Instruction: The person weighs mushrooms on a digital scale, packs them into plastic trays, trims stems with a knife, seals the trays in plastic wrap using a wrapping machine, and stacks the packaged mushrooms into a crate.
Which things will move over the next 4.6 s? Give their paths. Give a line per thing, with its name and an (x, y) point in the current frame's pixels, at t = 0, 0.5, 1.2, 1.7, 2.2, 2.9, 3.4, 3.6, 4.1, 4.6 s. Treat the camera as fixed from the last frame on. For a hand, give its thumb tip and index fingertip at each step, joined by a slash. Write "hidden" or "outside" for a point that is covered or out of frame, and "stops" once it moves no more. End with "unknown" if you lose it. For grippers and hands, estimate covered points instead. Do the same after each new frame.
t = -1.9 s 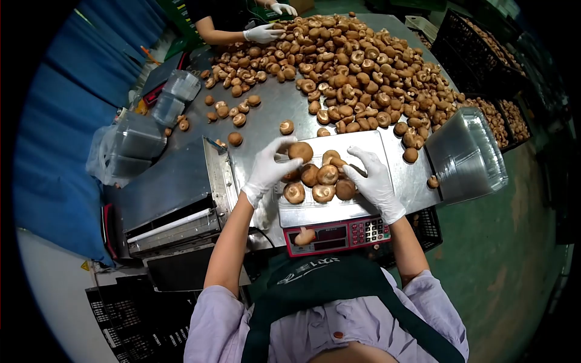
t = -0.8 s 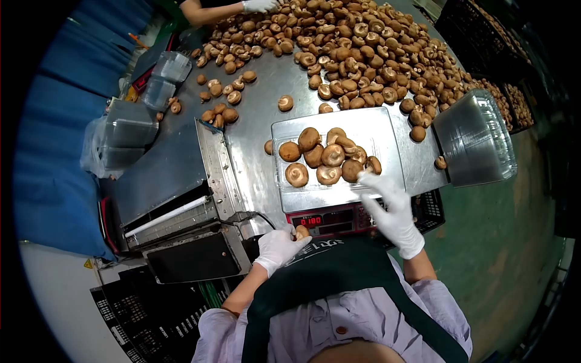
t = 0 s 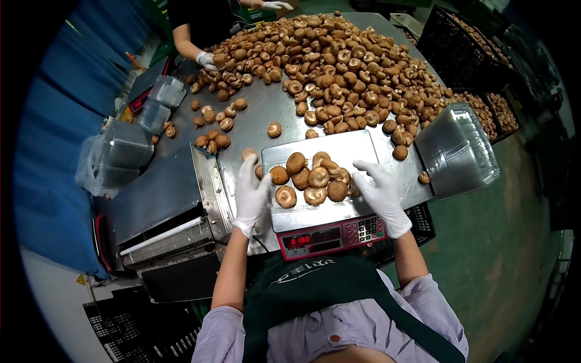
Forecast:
clear plastic mushroom tray: (316, 181) (316, 181) (316, 181) (316, 181) (316, 181) (292, 180) (153, 197) (140, 207) (130, 218) (130, 218)
round brown mushroom: (296, 163) (291, 169) (295, 185) (295, 185) (295, 185) (275, 182) (146, 198) (133, 210) (126, 221) (126, 221)
brown mushroom: (340, 176) (347, 162) (347, 162) (347, 162) (347, 162) (331, 157) (172, 172) (152, 187) (141, 197) (141, 197)
sheet of plastic wrap: hidden hidden hidden hidden hidden hidden hidden hidden (148, 248) (140, 260)
left hand: (269, 177)/(254, 157) (299, 183)/(294, 156) (287, 182)/(276, 161) (303, 201)/(297, 169) (262, 169)/(258, 157) (244, 182)/(241, 165) (136, 199)/(136, 187) (128, 211)/(129, 202) (128, 256)/(130, 252) (122, 271)/(123, 271)
right hand: (354, 178)/(355, 164) (345, 172)/(348, 153) (362, 187)/(368, 171) (354, 192)/(358, 179) (376, 187)/(377, 179) (348, 174)/(350, 177) (192, 180)/(201, 181) (170, 193)/(178, 193) (179, 232)/(172, 224) (182, 257)/(180, 256)

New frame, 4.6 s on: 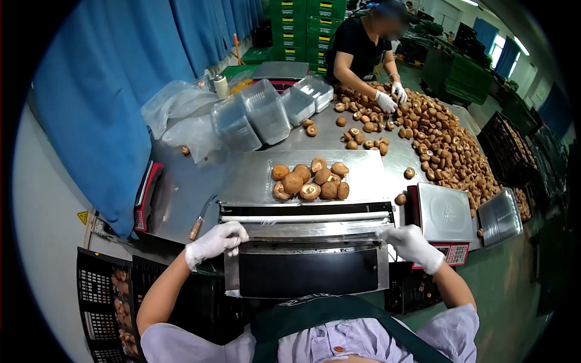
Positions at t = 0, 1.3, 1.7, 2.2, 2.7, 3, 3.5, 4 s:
clear plastic mushroom tray: (310, 181) (308, 183) (311, 236) (314, 275) (318, 288) (323, 309) (314, 311) (278, 323)
round brown mushroom: (292, 182) (292, 184) (290, 247) (295, 282) (297, 302) hidden hidden hidden
brown mushroom: (340, 169) (338, 170) (352, 220) (345, 261) (359, 268) hidden hidden hidden
sheet of plastic wrap: (310, 232) (309, 185) (309, 235) (313, 274) (317, 284) (323, 303) (318, 305) (295, 304)
left hand: (240, 240)/(241, 241) (265, 174)/(263, 184) (251, 235)/(257, 242) (265, 272)/(263, 282) (285, 297)/(293, 297) (299, 309)/(306, 309) (298, 280)/(303, 277) (271, 312)/(256, 308)
right hand: (389, 236)/(384, 235) (348, 177)/(353, 182) (362, 232)/(365, 231) (356, 270)/(360, 271) (353, 280)/(343, 282) (339, 287)/(331, 294) (329, 279)/(305, 297) (284, 269)/(277, 280)

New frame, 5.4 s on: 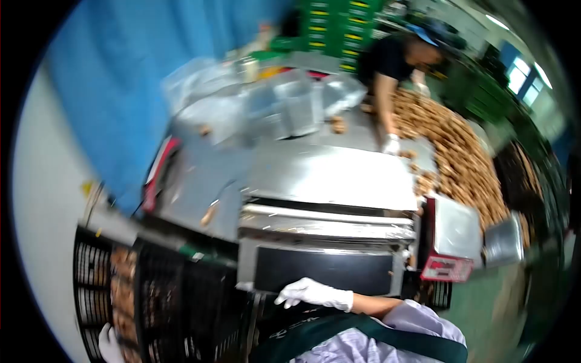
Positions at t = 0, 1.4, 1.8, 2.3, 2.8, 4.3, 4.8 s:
clear plastic mushroom tray: hidden hidden (502, 239) (450, 235) (446, 236) stops
left hand: (111, 331)/(108, 327) (448, 243)/(445, 240) (427, 259)/(423, 254) (418, 254)/(417, 249) (415, 208)/(402, 193) (406, 208)/(398, 196) (408, 207)/(398, 195)
right hand: (282, 292)/(277, 301) (516, 244)/(514, 246) (515, 244)/(514, 247) (476, 247)/(478, 242) (472, 234)/(471, 230) (484, 225)/(487, 213) (489, 248)/(490, 242)

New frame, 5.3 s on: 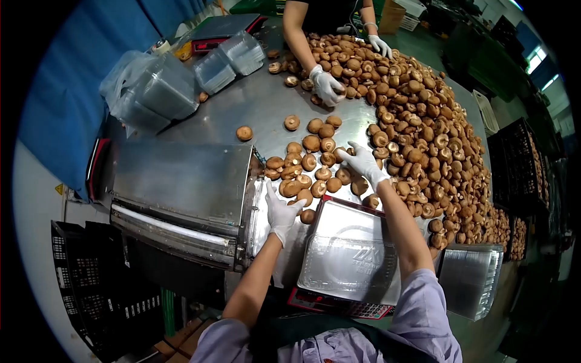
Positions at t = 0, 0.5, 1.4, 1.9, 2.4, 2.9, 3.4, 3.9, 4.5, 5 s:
handful of brown mushrooms: (313, 181) (315, 176) (363, 256) (360, 264) (361, 276) stops
large tan mushroom: hidden hidden hidden (360, 256) (354, 252) (369, 262) (380, 285) stops
round brown mushroom: hidden hidden hidden hidden hidden hidden hidden (323, 176) (382, 250) (379, 272)
left hand: (303, 203)/(268, 180) (317, 196)/(290, 162) (352, 287)/(362, 245) (339, 290)/(359, 251) (330, 261)/(327, 224) (364, 277)/(376, 254) (376, 284)/(389, 258) (325, 184)/(321, 163) (379, 238)/(380, 231) (316, 185)/(313, 172)
right hand: (338, 151)/(351, 143) (311, 170)/(312, 149) (364, 278)/(382, 243) (381, 287)/(398, 264) (385, 269)/(394, 247) (401, 271)/(405, 252) (400, 280)/(405, 265) (414, 300)/(421, 290) (414, 303)/(419, 294) (415, 302)/(418, 294)

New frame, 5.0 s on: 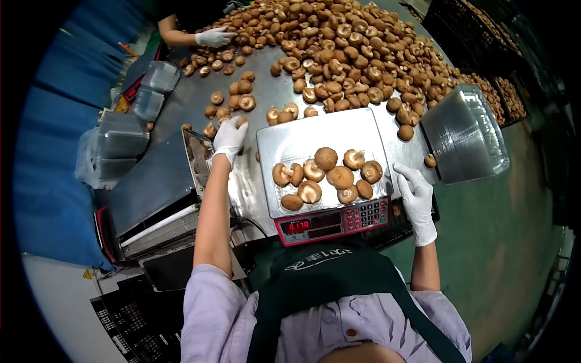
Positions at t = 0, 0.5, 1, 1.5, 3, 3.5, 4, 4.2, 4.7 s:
clear plastic mushroom tray: (327, 180) (327, 180) (327, 180) (327, 180) (327, 180) (304, 177) (160, 179) (146, 187) (132, 202)
handful of brown mushrooms: (325, 181) (325, 181) (325, 181) (325, 181) (325, 181) (294, 180) (152, 185) (141, 191) (132, 202)
large tan mushroom: (340, 177) (340, 177) (340, 177) (340, 177) (340, 177) (311, 181) (156, 181) (145, 186) (137, 195)
round brown mushroom: (326, 159) (326, 159) (326, 159) (326, 159) (326, 159) (291, 160) (141, 172) (130, 181) (125, 190)
round brown mushroom: (240, 123) (241, 136) (331, 188) (330, 191) (330, 191) (298, 189) (153, 188) (142, 193) (135, 203)
left hand: (247, 127)/(243, 121) (242, 137)/(241, 125) (324, 197)/(327, 164) (323, 183)/(314, 143) (263, 178)/(261, 168) (241, 182)/(242, 168) (130, 193)/(133, 186) (126, 201)/(128, 195) (125, 245)/(129, 239)
right hand: (400, 178)/(397, 168) (399, 180)/(396, 172) (393, 175)/(389, 166) (377, 160)/(382, 147) (397, 172)/(395, 166) (359, 168)/(358, 171) (182, 162)/(186, 164) (161, 168)/(165, 171) (173, 217)/(162, 212)

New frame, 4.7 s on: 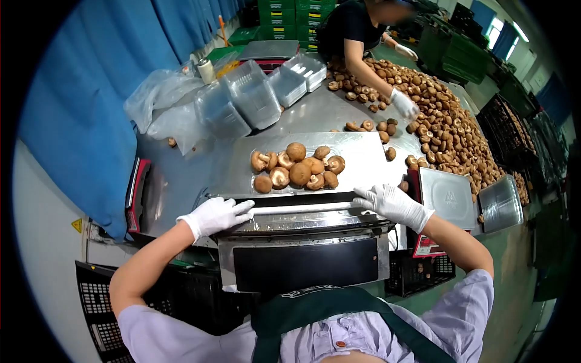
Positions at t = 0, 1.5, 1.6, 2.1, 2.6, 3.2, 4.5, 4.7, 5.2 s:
clear plastic mushroom tray: (298, 170) (296, 165) (296, 166) (299, 170) (303, 267) (313, 290) (270, 289) (132, 310) (120, 304)
handful of brown mushrooms: (298, 170) (296, 165) (296, 166) (299, 170) (303, 267) (313, 290) (270, 289) (132, 310) (120, 304)
round brown mushroom: (296, 152) (297, 148) (297, 147) (299, 151) (302, 253) hidden hidden hidden hidden
round brown mushroom: (300, 173) (300, 173) (300, 172) (304, 175) (306, 277) hidden hidden hidden hidden
sheet of plastic wrap: (304, 218) (297, 166) (296, 166) (299, 169) (303, 263) (313, 283) (271, 279) (133, 309) (120, 304)
left hand: (235, 218)/(250, 213) (245, 155)/(252, 160) (242, 156)/(249, 157) (247, 163)/(252, 177) (253, 266)/(254, 275) (273, 297)/(283, 292) (240, 304)/(232, 293) (115, 334)/(123, 320) (105, 311)/(117, 299)
right hand: (371, 205)/(356, 196) (346, 149)/(351, 159) (348, 152)/(350, 160) (354, 165)/(353, 174) (352, 262)/(355, 265) (336, 275)/(330, 276) (300, 259)/(295, 257) stops

